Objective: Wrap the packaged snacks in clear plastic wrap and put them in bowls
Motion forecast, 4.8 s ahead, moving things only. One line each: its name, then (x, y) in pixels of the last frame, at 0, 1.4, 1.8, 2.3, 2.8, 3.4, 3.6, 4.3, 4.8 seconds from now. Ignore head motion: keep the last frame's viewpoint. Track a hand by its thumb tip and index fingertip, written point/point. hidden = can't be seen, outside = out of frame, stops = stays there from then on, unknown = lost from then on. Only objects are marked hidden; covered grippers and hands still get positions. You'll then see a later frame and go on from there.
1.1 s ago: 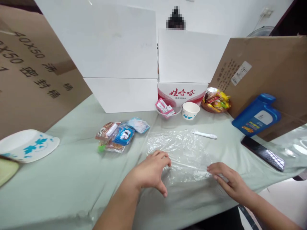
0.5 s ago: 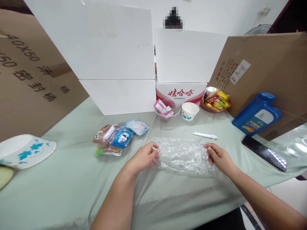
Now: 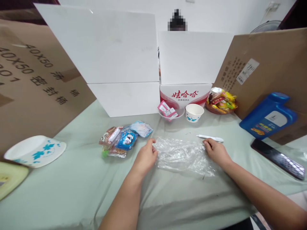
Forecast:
clear plastic wrap sheet: (183, 157) (180, 160) (182, 160) (193, 165) (192, 159) (189, 158) (192, 158) (198, 178) (190, 160)
left hand: (155, 152)/(156, 142) (171, 166)/(166, 145) (169, 179)/(171, 150) (171, 190)/(174, 177) (167, 154)/(168, 155) (168, 149)/(169, 145) (173, 164)/(176, 156) (186, 183)/(190, 175) (178, 179)/(187, 183)
right hand: (205, 142)/(203, 144) (189, 190)/(182, 160) (201, 202)/(192, 171) (224, 178)/(218, 175) (221, 160)/(215, 158) (207, 158)/(206, 148) (192, 185)/(186, 158) (228, 209)/(216, 202) (189, 149)/(187, 145)

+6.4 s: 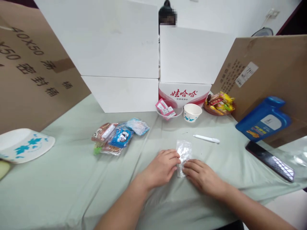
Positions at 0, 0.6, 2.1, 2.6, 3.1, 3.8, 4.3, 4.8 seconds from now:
clear plastic wrap sheet: (138, 127) (138, 127) (138, 127) (138, 127) (159, 139) (178, 147) (179, 147) (169, 147)
light blue snack packet: (138, 127) (138, 127) (138, 127) (138, 127) (159, 139) (178, 147) (179, 147) (169, 147)
white pen-shaped cutter: (207, 139) (207, 139) (207, 139) (207, 139) (207, 139) (191, 138) (211, 149) (213, 149)
left hand: (175, 168)/(183, 165) (171, 166)/(181, 147) (177, 170)/(179, 159) (182, 178)/(184, 166) (172, 158)/(175, 160) (169, 158)/(172, 150) (170, 157)/(173, 144) (157, 147)/(163, 146)
right hand: (188, 176)/(182, 173) (186, 148)/(184, 148) (184, 110)/(185, 108) (146, 121)/(145, 116) (173, 144)/(161, 140) (200, 143)/(192, 140) (215, 149)/(210, 147) (177, 146)/(176, 145)

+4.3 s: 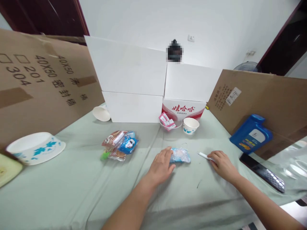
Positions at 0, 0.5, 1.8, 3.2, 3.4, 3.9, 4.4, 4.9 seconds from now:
clear plastic wrap sheet: (180, 155) (170, 156) (173, 169) (177, 164) (178, 161) (172, 157) (180, 181) (178, 174)
light blue snack packet: (180, 155) (170, 156) (173, 153) (181, 119) (174, 120) stops
left hand: (172, 165)/(174, 153) (160, 155)/(165, 154) (160, 160)/(159, 146) (169, 175)/(173, 162) (169, 175)/(173, 163) (166, 176)/(172, 167) (169, 174)/(170, 158) (168, 178)/(165, 155)
right hand: (212, 159)/(207, 157) (178, 154)/(177, 154) (182, 155)/(184, 152) (179, 121)/(178, 116) (174, 120)/(172, 117) (175, 167)/(169, 156) (189, 186)/(186, 175) (199, 198)/(187, 163)

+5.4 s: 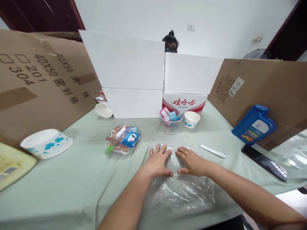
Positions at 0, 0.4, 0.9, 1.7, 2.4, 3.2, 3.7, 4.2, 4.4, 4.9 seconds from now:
clear plastic wrap sheet: (181, 180) (179, 178) (184, 172) (184, 168) (182, 158) (185, 163) (178, 161) (187, 165) (184, 164) (189, 162)
left hand: (172, 176)/(171, 151) (171, 172)/(168, 149) (180, 207)/(178, 185) (175, 167)/(173, 170) (160, 151)/(160, 149) (177, 172)/(178, 153) (178, 174)/(175, 151) (177, 171)/(174, 148) (171, 188)/(171, 172) (165, 178)/(167, 177)
right hand: (177, 173)/(175, 152) (186, 175)/(181, 154) (212, 213)/(199, 187) (213, 166)/(209, 167) (202, 150)/(204, 145) (204, 154)/(203, 151) (180, 179)/(180, 157) (200, 175)/(198, 158) (206, 197)/(200, 180) (223, 173)/(218, 171)

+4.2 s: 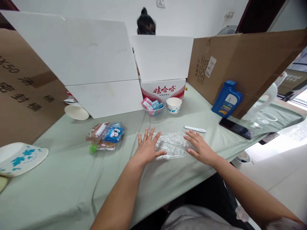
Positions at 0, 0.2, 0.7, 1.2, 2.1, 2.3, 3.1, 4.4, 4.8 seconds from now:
clear plastic wrap sheet: (173, 146) (170, 145) (173, 142) (171, 145) (175, 151) (184, 155) (176, 144) (169, 141) (167, 136)
left hand: (165, 153)/(160, 134) (161, 167)/(159, 155) (154, 161)/(156, 159) (149, 143)/(150, 143) (159, 146)/(159, 136) (162, 146)/(165, 140) (164, 160)/(175, 156) (165, 152)/(167, 154) (167, 149)/(168, 146)
right hand: (185, 151)/(182, 137) (191, 166)/(185, 155) (202, 144)/(199, 144) (193, 135)/(190, 134) (193, 167)/(188, 156) (207, 164)/(199, 164) (176, 134)/(173, 132) (172, 140)/(174, 143) (170, 150)/(168, 150)

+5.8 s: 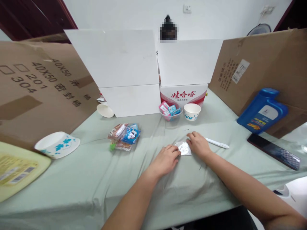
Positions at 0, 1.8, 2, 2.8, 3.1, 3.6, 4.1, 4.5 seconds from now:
white pen-shaped cutter: (217, 143) (217, 143) (217, 143) (217, 143) (217, 143) (217, 143) (197, 137) (197, 144)
wrapped brown snack packet: (118, 132) (118, 132) (118, 132) (118, 118) (171, 128) (182, 145) (183, 147) (183, 147)
left hand: (177, 160)/(181, 156) (179, 161)/(176, 155) (180, 161)/(176, 154) (178, 157)/(177, 155) (167, 146)/(167, 146) (179, 158)/(183, 147) (181, 159)/(181, 142) (178, 155)/(177, 138)
right hand: (187, 140)/(186, 138) (184, 106)/(186, 103) (184, 104)/(186, 102) (121, 123)/(120, 117) (175, 123)/(172, 129) (185, 136)/(186, 138) (200, 140)/(195, 137) (197, 145)/(193, 142)

